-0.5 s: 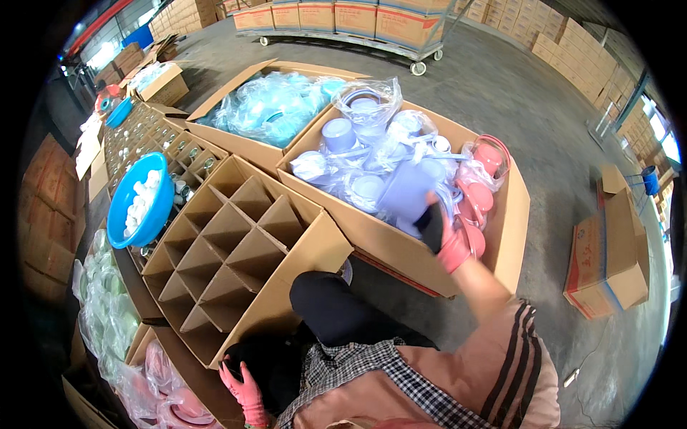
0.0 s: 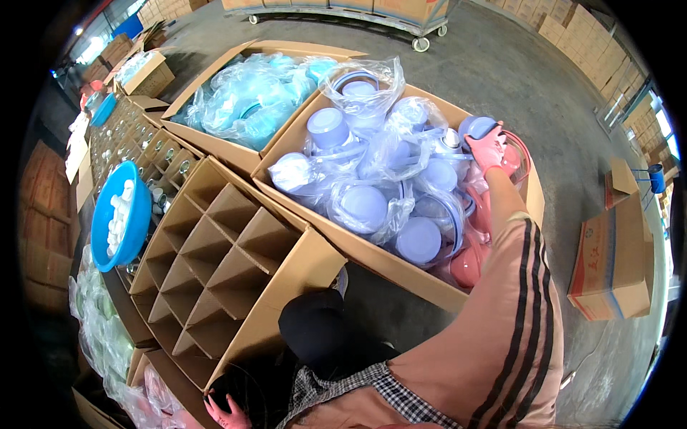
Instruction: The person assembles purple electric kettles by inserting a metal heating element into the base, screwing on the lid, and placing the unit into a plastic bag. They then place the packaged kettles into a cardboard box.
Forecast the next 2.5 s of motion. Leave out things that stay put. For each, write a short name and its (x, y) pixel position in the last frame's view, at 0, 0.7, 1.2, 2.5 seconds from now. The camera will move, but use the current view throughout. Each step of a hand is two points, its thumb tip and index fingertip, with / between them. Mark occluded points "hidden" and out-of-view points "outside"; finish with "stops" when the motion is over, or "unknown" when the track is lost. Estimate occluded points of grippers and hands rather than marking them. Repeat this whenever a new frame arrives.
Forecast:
purple plastic kettle lid: (478, 132) (462, 128) (460, 142) outside
left hand: (225, 397)/(206, 392) (219, 411)/(201, 409) (220, 406)/(206, 406) unknown
right hand: (466, 137)/(502, 124) (449, 127)/(471, 122) (449, 150)/(469, 141) outside

